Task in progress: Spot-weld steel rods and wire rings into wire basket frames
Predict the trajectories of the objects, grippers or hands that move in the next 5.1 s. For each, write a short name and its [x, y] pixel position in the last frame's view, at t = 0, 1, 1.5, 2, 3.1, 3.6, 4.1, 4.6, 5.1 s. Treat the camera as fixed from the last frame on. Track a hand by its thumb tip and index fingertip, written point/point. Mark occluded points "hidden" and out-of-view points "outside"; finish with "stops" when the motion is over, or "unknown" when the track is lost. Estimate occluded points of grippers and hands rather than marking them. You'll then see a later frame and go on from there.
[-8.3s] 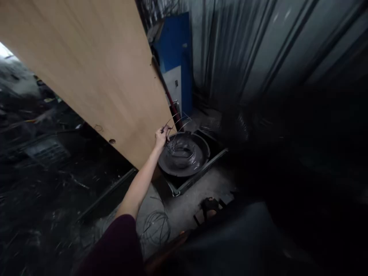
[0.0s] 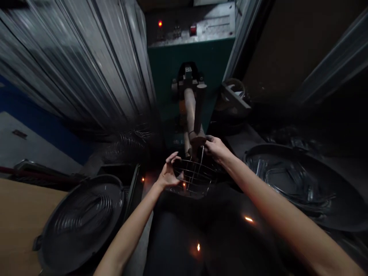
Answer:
round wire basket frame: [193, 178] [206, 234] [214, 232] [215, 237] [196, 176] [193, 172] stops
bent steel rod: hidden [202, 184] [206, 175] [213, 179] hidden hidden hidden hidden hidden
bent steel rod: [202, 155] [217, 188] [220, 180] [215, 195] [198, 160] [193, 158] [195, 161] [189, 160] [191, 163]
left hand: [183, 174]/[177, 155] [225, 205]/[226, 195] [227, 193]/[233, 198] [215, 219]/[218, 200] [191, 178]/[179, 160] [187, 171]/[177, 151] [185, 171]/[178, 156] [179, 169]/[172, 156] unknown
right hand: [199, 139]/[200, 140] [203, 169]/[196, 166] [214, 167]/[208, 157] [208, 215]/[208, 218] [196, 152]/[201, 152] [192, 147]/[197, 147] [196, 144]/[201, 145] [188, 144]/[193, 145] [191, 137]/[196, 137]

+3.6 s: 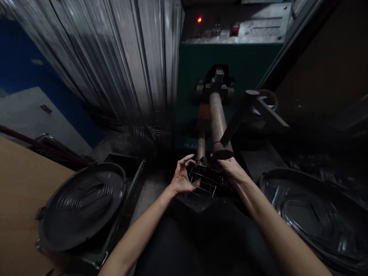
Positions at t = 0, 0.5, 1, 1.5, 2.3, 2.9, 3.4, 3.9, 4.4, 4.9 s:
round wire basket frame: [202, 182] [202, 186] [197, 183] [200, 183] [232, 236] outside outside outside outside outside
bent steel rod: hidden hidden hidden hidden [244, 219] [208, 233] [207, 228] [198, 204] [186, 177] [186, 172]
bent steel rod: [208, 167] [209, 172] [202, 169] [204, 172] [268, 229] outside [255, 259] [238, 219] [231, 186] [232, 183]
left hand: [197, 180]/[191, 156] [195, 179]/[191, 162] [189, 175]/[184, 160] unknown
right hand: [209, 156]/[213, 157] [214, 153]/[219, 155] [205, 151]/[209, 153] [209, 144]/[215, 145] [294, 241]/[273, 215] outside [253, 266]/[240, 242] [241, 229]/[224, 204] [227, 186]/[215, 172] [225, 179]/[216, 168]

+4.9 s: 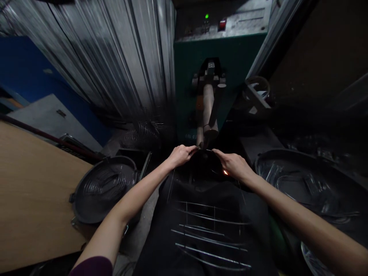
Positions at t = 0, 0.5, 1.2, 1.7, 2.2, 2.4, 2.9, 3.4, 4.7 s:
round wire basket frame: [210, 235] [211, 232] [202, 227] [210, 211] [194, 188] [193, 184] [190, 173] [183, 166] [184, 165]
bent steel rod: [187, 155] [189, 153] [186, 153] [207, 144] [208, 152] [207, 159] [214, 166] [209, 160] [207, 155]
bent steel rod: [225, 159] [229, 160] [231, 170] [268, 166] [237, 167] [227, 166] [212, 160] [206, 154] [205, 148]
short steel wire piece: hidden hidden hidden hidden hidden hidden [284, 215] [210, 160] [206, 154]
left hand: [196, 151]/[198, 148] [197, 151]/[196, 152] [193, 149]/[193, 152] [176, 199]/[184, 208] [180, 174]/[179, 180] [182, 172]/[182, 171] [179, 164]/[182, 163] [171, 159]/[174, 157] [172, 151]/[175, 150]
right hand: [219, 157]/[212, 150] [218, 155]/[216, 154] [222, 159]/[220, 164] [269, 176]/[260, 177] [341, 258]/[334, 252] [329, 257]/[328, 255] [287, 213]/[283, 212] [211, 158]/[211, 160] [207, 155]/[210, 156]

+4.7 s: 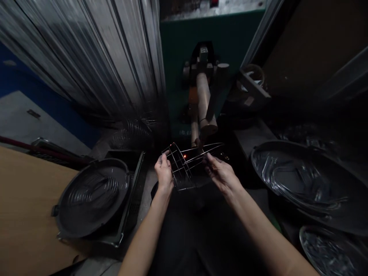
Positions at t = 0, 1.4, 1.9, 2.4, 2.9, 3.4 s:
round wire basket frame: [179, 167] [188, 190] [193, 180] [179, 172] [175, 170] [173, 168]
bent steel rod: [205, 154] [204, 157] [216, 163] [205, 159] [199, 154] [198, 153]
bent steel rod: [202, 147] [228, 180] [219, 171] [209, 166] [203, 161] [200, 159]
short steel wire piece: hidden hidden hidden [299, 217] [209, 158] [204, 154]
left hand: [166, 152]/[170, 151] [170, 172]/[176, 174] [179, 168]/[181, 165] [168, 166]/[170, 160] [160, 163]/[163, 159] [160, 159]/[163, 155]
right hand: [205, 155]/[208, 156] [209, 210]/[204, 208] [323, 258]/[322, 261] [300, 215]/[299, 214] [210, 157]/[209, 159] [206, 157]/[207, 157]

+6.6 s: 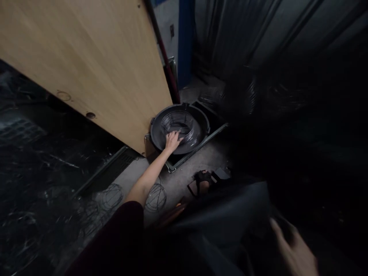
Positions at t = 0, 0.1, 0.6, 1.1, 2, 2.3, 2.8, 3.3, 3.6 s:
round wire basket frame: [179, 132] [181, 131] [200, 96] [344, 265] outside outside hidden hidden hidden
left hand: [183, 139]/[182, 134] [185, 138]/[185, 137] [186, 90]/[188, 92] [310, 220]/[300, 215] [293, 246]/[317, 233] [295, 260]/[327, 234] outside unknown
right hand: [272, 218]/[275, 219] [255, 206]/[263, 211] [232, 209]/[235, 193] outside outside unknown

